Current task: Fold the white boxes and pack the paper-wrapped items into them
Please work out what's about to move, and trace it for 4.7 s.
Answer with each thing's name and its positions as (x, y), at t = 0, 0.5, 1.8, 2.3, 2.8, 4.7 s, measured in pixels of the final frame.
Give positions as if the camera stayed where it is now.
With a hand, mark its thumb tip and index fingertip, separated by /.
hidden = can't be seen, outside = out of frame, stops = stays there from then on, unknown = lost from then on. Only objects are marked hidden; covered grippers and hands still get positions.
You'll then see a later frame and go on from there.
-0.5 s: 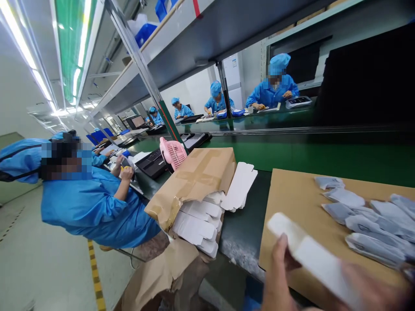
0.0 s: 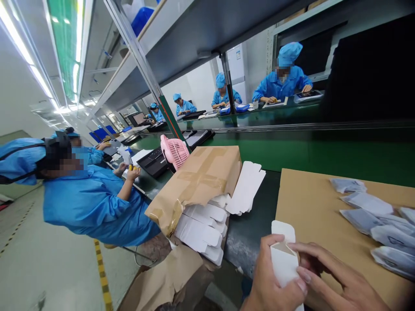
white cardboard box: (285, 266) outside (324, 283) (319, 279) (296, 268) hidden
paper-wrapped item: (394, 261) (394, 261) (400, 263) (362, 268) (367, 279) hidden
left hand: (316, 295)/(287, 243) outside/(369, 298) (315, 244)/(295, 226) (322, 300)/(348, 296) (325, 289)/(352, 293) (243, 194)/(244, 185)
right hand: (298, 268)/(289, 253) (383, 276)/(371, 294) (406, 278)/(385, 254) (396, 292)/(413, 302) (399, 285)/(386, 280) (384, 300)/(358, 276)

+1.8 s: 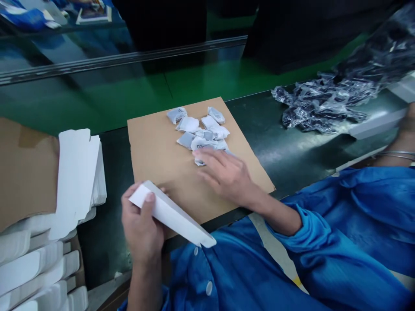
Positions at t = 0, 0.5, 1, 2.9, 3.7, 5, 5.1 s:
white cardboard box: (172, 214) (173, 210) (156, 220) hidden hidden hidden hidden
white cardboard box: hidden hidden hidden (67, 168) (184, 219) (167, 234) (172, 240)
paper-wrapped item: (202, 158) (196, 171) (199, 176) hidden hidden hidden hidden
left hand: (155, 191)/(144, 182) (177, 223)/(188, 204) (178, 212)/(191, 196) (56, 197)/(54, 179) (151, 221)/(157, 217) (174, 209)/(149, 194) (173, 213)/(155, 195)
right hand: (198, 173)/(192, 161) (203, 178)/(211, 174) (203, 173)/(201, 172) (193, 199)/(179, 197) (196, 218)/(184, 197) (170, 236)/(161, 201) (171, 221)/(157, 201)

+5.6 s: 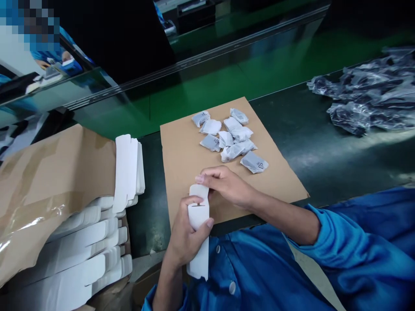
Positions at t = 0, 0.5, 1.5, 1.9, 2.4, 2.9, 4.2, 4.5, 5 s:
white cardboard box: (198, 233) (197, 230) (198, 212) (197, 211) (195, 208) (184, 202) (328, 155) stops
white cardboard box: hidden hidden hidden hidden hidden hidden (123, 166) (200, 167) (222, 205)
paper-wrapped item: (254, 162) (254, 162) (254, 162) (248, 175) (253, 171) (220, 193) hidden hidden hidden
left hand: (207, 217)/(197, 202) (208, 213)/(180, 183) (182, 192)/(168, 180) (203, 227)/(215, 209) (212, 210)/(231, 208) (207, 204)/(219, 207) (133, 184)/(132, 176) (203, 221)/(196, 207) (192, 209)/(191, 200)
right hand: (194, 180)/(199, 191) (196, 204)/(187, 204) (219, 187)/(215, 164) (252, 181)/(243, 170) (256, 179)/(248, 165) (229, 190)/(216, 183) (245, 169)/(240, 157) (198, 187)/(193, 175) (223, 218)/(209, 190)

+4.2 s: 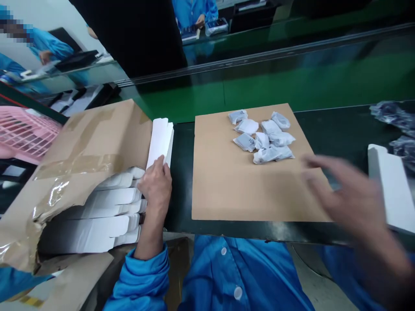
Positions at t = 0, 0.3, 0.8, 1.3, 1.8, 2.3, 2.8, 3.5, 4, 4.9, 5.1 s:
white cardboard box: (159, 147) (232, 166) (244, 209) (245, 192) (223, 221) (218, 225) (223, 224) (220, 225) (214, 208) (205, 200) (203, 201)
paper-wrapped item: (244, 142) (244, 142) (244, 142) (244, 142) (244, 142) (244, 142) (244, 142) (244, 142) (226, 172) (250, 199) (252, 199)
left hand: (163, 165)/(163, 158) (225, 218)/(228, 202) (216, 204)/(213, 195) (204, 203)/(201, 186) (233, 210)/(218, 186) (233, 220)/(225, 203) (238, 216)/(216, 177) (227, 199)/(215, 175) (212, 219)/(230, 207) (223, 206)/(245, 210) (226, 208)/(246, 208)
right hand: (280, 181)/(276, 166) (229, 184)/(223, 172) (243, 221)/(236, 190) (254, 201)/(249, 182) (236, 216)/(227, 196) (249, 170)/(244, 181) (233, 199)/(230, 194) (226, 195)/(220, 182) (231, 172)/(226, 168) (255, 207)/(243, 191) (253, 207)/(246, 191)

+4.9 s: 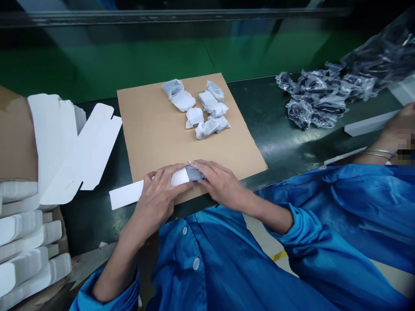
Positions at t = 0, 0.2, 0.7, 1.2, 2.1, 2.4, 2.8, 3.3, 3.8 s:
white cardboard box: (152, 188) (150, 191) (148, 201) (223, 150) (269, 137) stops
white cardboard box: (99, 147) (99, 147) (99, 147) (99, 147) (60, 247) (155, 227) (168, 200) (178, 193) (174, 141)
paper-wrapped item: (195, 174) (195, 173) (185, 181) hidden hidden hidden hidden hidden hidden
left hand: (171, 189)/(194, 185) (174, 190)/(194, 183) (175, 195)/(193, 188) (152, 185)/(141, 166) (126, 286)/(111, 283) (115, 296)/(9, 272) (145, 195)/(143, 188) (148, 198)/(147, 187) (96, 213)/(79, 176)
right hand: (201, 179)/(188, 168) (199, 180)/(189, 167) (195, 182)/(191, 160) (245, 128)/(243, 108) (92, 277)/(103, 190) (171, 230)/(161, 222) (183, 210)/(171, 176) (186, 203)/(174, 174) (196, 158)/(190, 138)

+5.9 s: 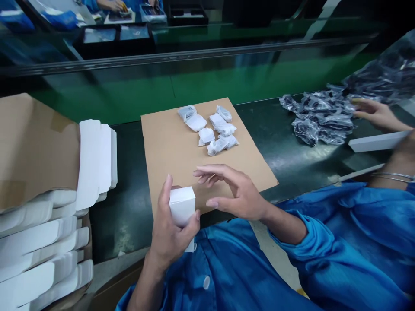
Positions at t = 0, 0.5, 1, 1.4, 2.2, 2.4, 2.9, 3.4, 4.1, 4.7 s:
white cardboard box: (184, 214) (186, 216) (185, 208) (173, 187) (169, 200) (168, 200) (176, 202) (282, 151) stops
white cardboard box: hidden hidden hidden hidden hidden hidden hidden (87, 151) (204, 204) (203, 204)
paper-wrapped item: (224, 112) (224, 112) (230, 104) (246, 172) (207, 189) (202, 188) hidden hidden hidden hidden
left hand: (197, 208)/(167, 175) (193, 202)/(163, 174) (170, 197)/(175, 176) (181, 195)/(171, 175) (192, 200)/(202, 205) (191, 202)/(203, 204) (197, 200)/(203, 185) (85, 182)/(83, 172) (171, 208)/(147, 184) (166, 204)/(170, 200)
right hand: (206, 204)/(198, 163) (194, 224)/(181, 185) (228, 108)/(226, 103) (240, 182)/(238, 161) (216, 189)/(206, 182) (211, 190)/(199, 184) (211, 180)/(205, 164) unknown

